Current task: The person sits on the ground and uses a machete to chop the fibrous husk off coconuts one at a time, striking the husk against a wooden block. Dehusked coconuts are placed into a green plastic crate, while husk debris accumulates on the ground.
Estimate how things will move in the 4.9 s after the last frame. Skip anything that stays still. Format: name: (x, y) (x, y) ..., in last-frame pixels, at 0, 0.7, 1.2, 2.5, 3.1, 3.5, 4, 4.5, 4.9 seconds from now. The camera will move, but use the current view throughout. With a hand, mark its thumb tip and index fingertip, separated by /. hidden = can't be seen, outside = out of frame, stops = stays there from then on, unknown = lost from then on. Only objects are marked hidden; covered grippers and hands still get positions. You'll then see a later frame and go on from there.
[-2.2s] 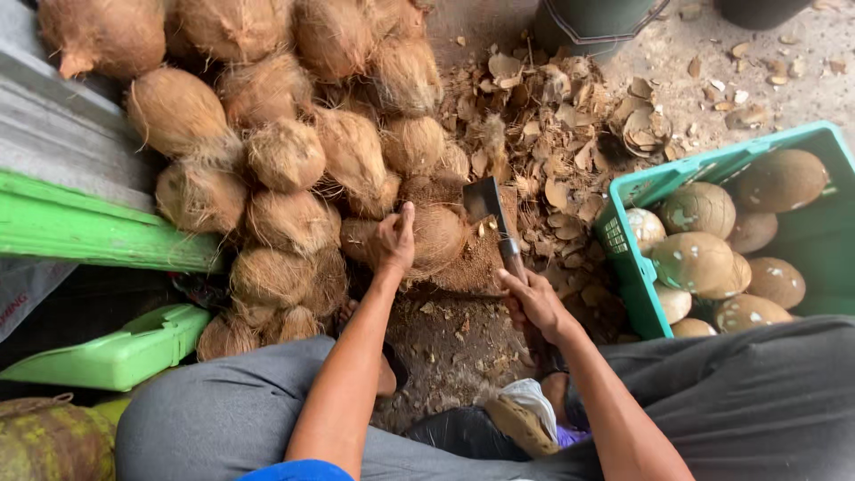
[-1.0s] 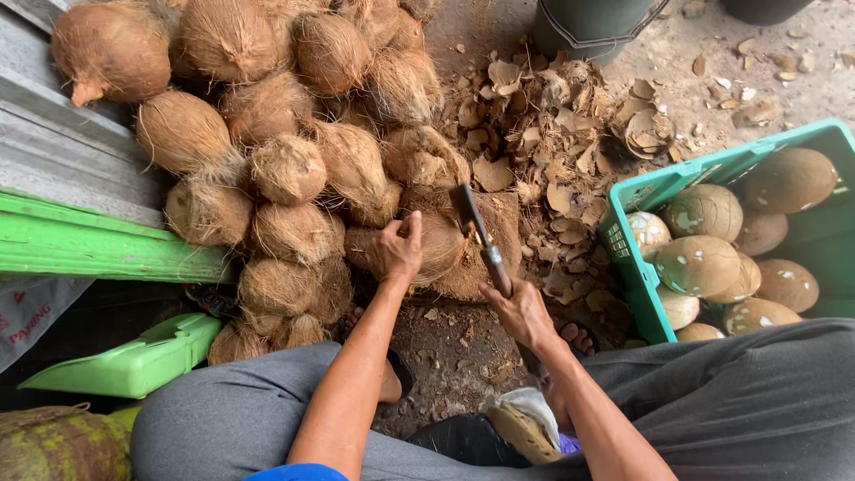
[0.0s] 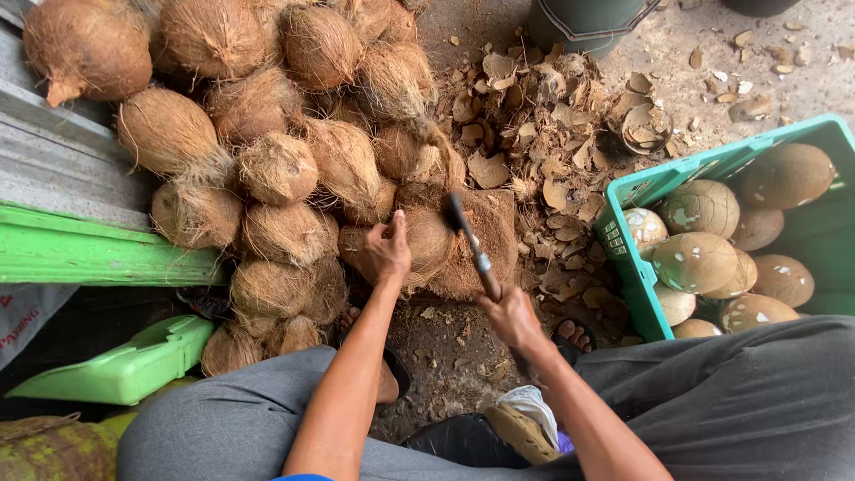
machete with wooden handle: (481, 263) (543, 224) (517, 277) (517, 277) (517, 277) (517, 277) (541, 272) (542, 268) (625, 226)
brown fibrous coconut: (419, 244) (418, 246) (421, 245) (421, 230) (423, 223) (437, 235) (426, 231) (436, 246) (436, 241)
long curved strip of husk: (442, 154) (442, 154) (442, 154) (483, 383) (537, 2) (615, 139) stops
left hand: (393, 214)/(395, 239) (400, 219)/(389, 223) (440, 234)/(408, 210) (417, 202)/(393, 206) (438, 213)/(394, 199) (436, 211)/(390, 183) (426, 222)/(387, 205) (444, 221)/(406, 229) (409, 207)/(417, 231)
right hand: (477, 293)/(480, 307) (523, 253)/(532, 268) (477, 256)/(463, 209) (524, 400)/(546, 411) (381, 351)/(351, 326) (515, 274)/(547, 261) (511, 296)/(532, 289) (518, 293)/(534, 287) (544, 235)/(551, 230)

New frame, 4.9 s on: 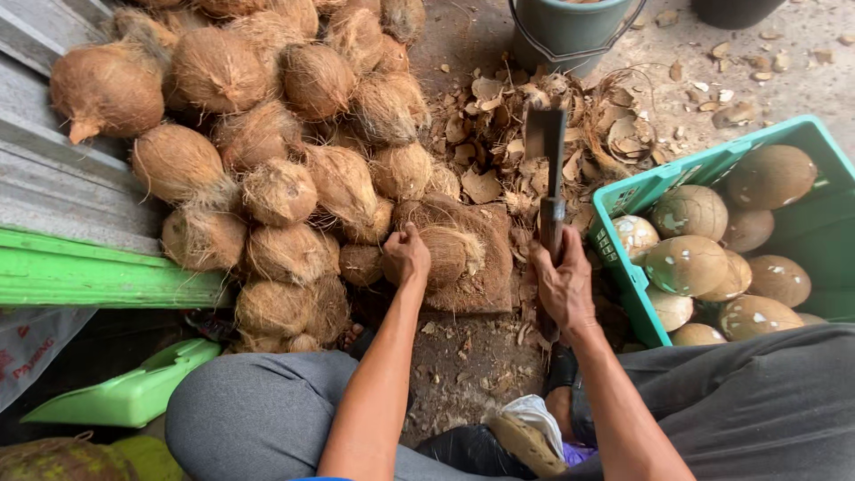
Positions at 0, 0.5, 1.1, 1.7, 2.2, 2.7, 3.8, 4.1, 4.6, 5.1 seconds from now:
machete with wooden handle: (552, 210) (518, 245) (561, 206) (541, 229) (523, 249) (478, 297) (479, 252) (462, 285) (507, 235) (495, 241)
brown fibrous coconut: (436, 257) (438, 254) (438, 256) (438, 258) (438, 255) (428, 259) (416, 260) (413, 261) (422, 270) (422, 267)
left hand: (408, 225)/(417, 248) (413, 222)/(417, 242) (411, 225)/(416, 244) (420, 229)/(412, 248) (406, 226)/(401, 242) (406, 231)/(398, 246) (408, 227)/(391, 236) (417, 230)/(390, 224) (425, 242)/(401, 240) (430, 241)/(403, 237)
right hand: (537, 244)/(543, 239) (513, 277)/(524, 291) (526, 262)/(525, 281) (510, 277)/(510, 298) (494, 284)/(502, 308) (481, 325)/(474, 321) (477, 292)/(481, 302) (462, 320)/(469, 324) (513, 266)/(527, 271) (452, 278)/(484, 240)

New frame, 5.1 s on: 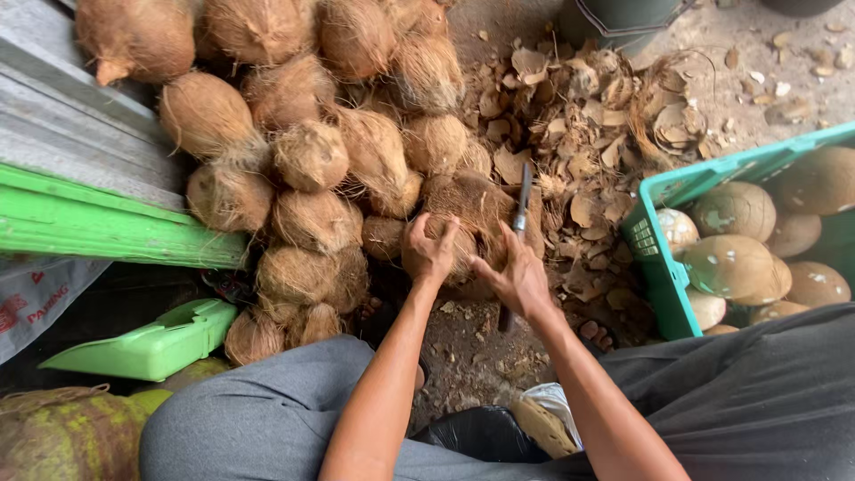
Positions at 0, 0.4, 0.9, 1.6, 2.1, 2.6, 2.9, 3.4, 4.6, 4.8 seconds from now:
machete with wooden handle: (518, 227) (518, 227) (518, 227) (518, 227) (518, 227) (518, 227) (518, 227) (556, 228) (546, 281) (563, 250)
tuft of coconut husk: (488, 257) (477, 263) (480, 260) (505, 278) (629, 317) outside outside hidden hidden hidden
left hand: (455, 219)/(426, 213) (449, 223)/(428, 212) (452, 221)/(421, 215) (470, 239)/(436, 219) (473, 239)/(440, 216) (468, 232)/(435, 217) (465, 230)/(434, 216) (451, 234)/(424, 220) (433, 203)/(427, 212) (426, 206)/(427, 215)
right hand: (476, 259)/(511, 222) (466, 280)/(496, 258) (477, 277)/(463, 288) (501, 329)/(500, 294) (638, 351)/(651, 323) outside (582, 239)/(599, 229) (557, 277)/(574, 246) (507, 286)/(514, 290) (518, 277)/(523, 287)

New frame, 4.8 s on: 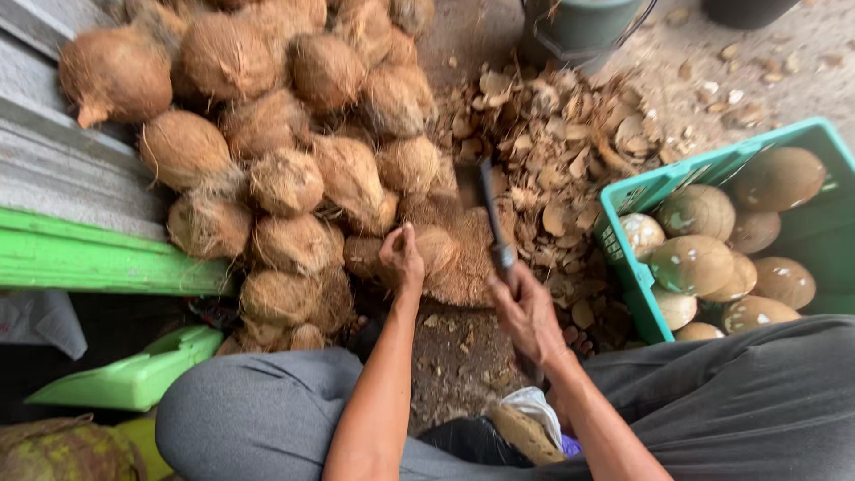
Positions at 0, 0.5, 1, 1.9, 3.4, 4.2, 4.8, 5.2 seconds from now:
machete with wooden handle: (502, 255) (507, 229) (492, 252) (499, 266) (511, 277) (572, 244) (518, 264) (520, 262)
brown fibrous coconut: (423, 255) (423, 257) (421, 259) (432, 256) (441, 254) (439, 251) (440, 252) (442, 259)
left hand: (405, 223)/(409, 232) (402, 229)/(406, 238) (402, 231)/(403, 235) (427, 223)/(418, 230) (443, 219)/(434, 222) (432, 215)/(427, 226) (434, 221)/(430, 229) (438, 225)/(431, 230)
right hand: (494, 287)/(500, 296) (501, 283)/(502, 294) (481, 290)/(484, 304) (488, 292)/(498, 308) (491, 298)/(501, 297) (507, 280)/(508, 300) (480, 294)/(496, 313) (488, 292)/(494, 309)

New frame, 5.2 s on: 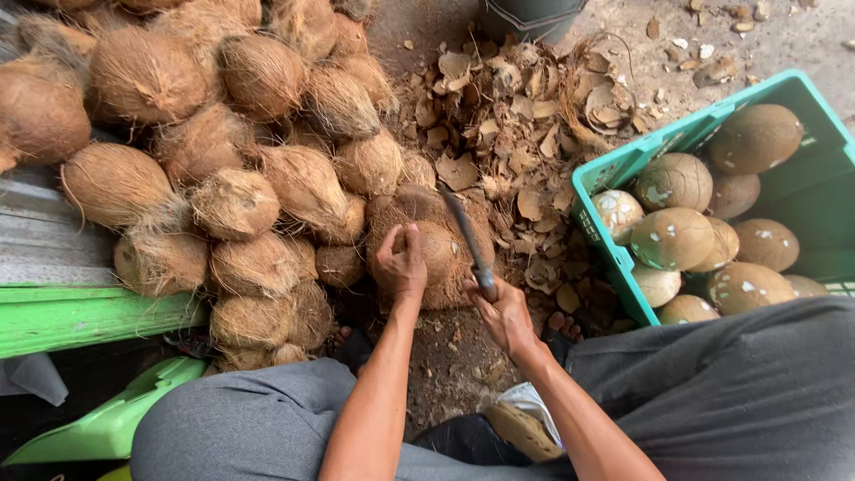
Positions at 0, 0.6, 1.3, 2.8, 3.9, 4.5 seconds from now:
machete with wooden handle: (484, 277) (485, 274) (488, 262) (494, 259) (486, 251) (471, 266)
brown fibrous coconut: (421, 258) (418, 256) (411, 247) (412, 241) stops
left hand: (412, 225)/(407, 228) (411, 224)/(400, 225) (407, 218)/(390, 219) (394, 207)/(393, 220) (401, 208)/(407, 227) (397, 203)/(402, 229)
right hand: (469, 289)/(478, 304) (475, 297)/(479, 309) (478, 280)/(486, 287) (473, 270)/(484, 289) (475, 280)/(477, 286) (461, 280)/(467, 300)

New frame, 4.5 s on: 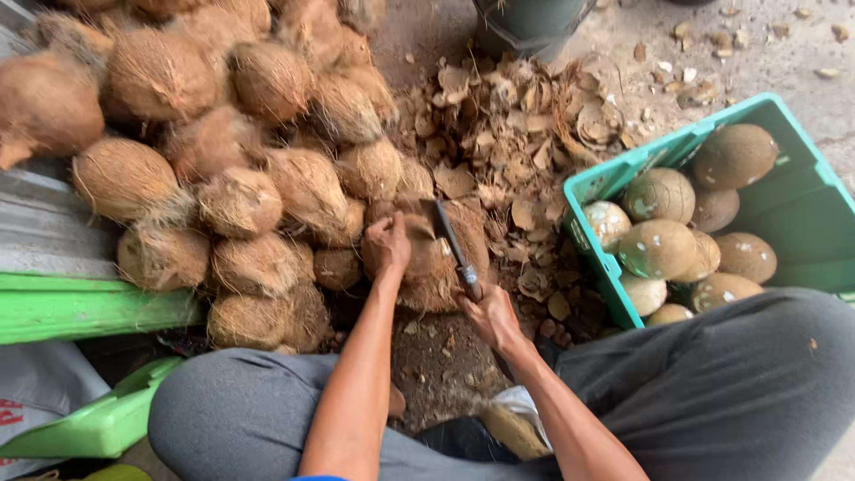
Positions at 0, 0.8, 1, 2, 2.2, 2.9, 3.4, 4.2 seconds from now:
machete with wooden handle: (466, 274) (472, 273) (472, 277) (475, 273) (508, 265) (487, 259) (477, 279) (477, 267)
left hand: (395, 213)/(399, 238) (398, 219)/(404, 244) (400, 216)/(402, 234) (397, 211)/(397, 232) (396, 220)/(397, 239) (396, 216)/(399, 231) (398, 216)/(401, 234) (413, 227)/(394, 226)
right hand: (456, 288)/(462, 307) (461, 284)/(468, 300) (464, 287)/(469, 302) (458, 292)/(469, 308) (473, 274)/(478, 296) (465, 278)/(470, 296) (464, 291)/(472, 307) (472, 290)/(480, 292)

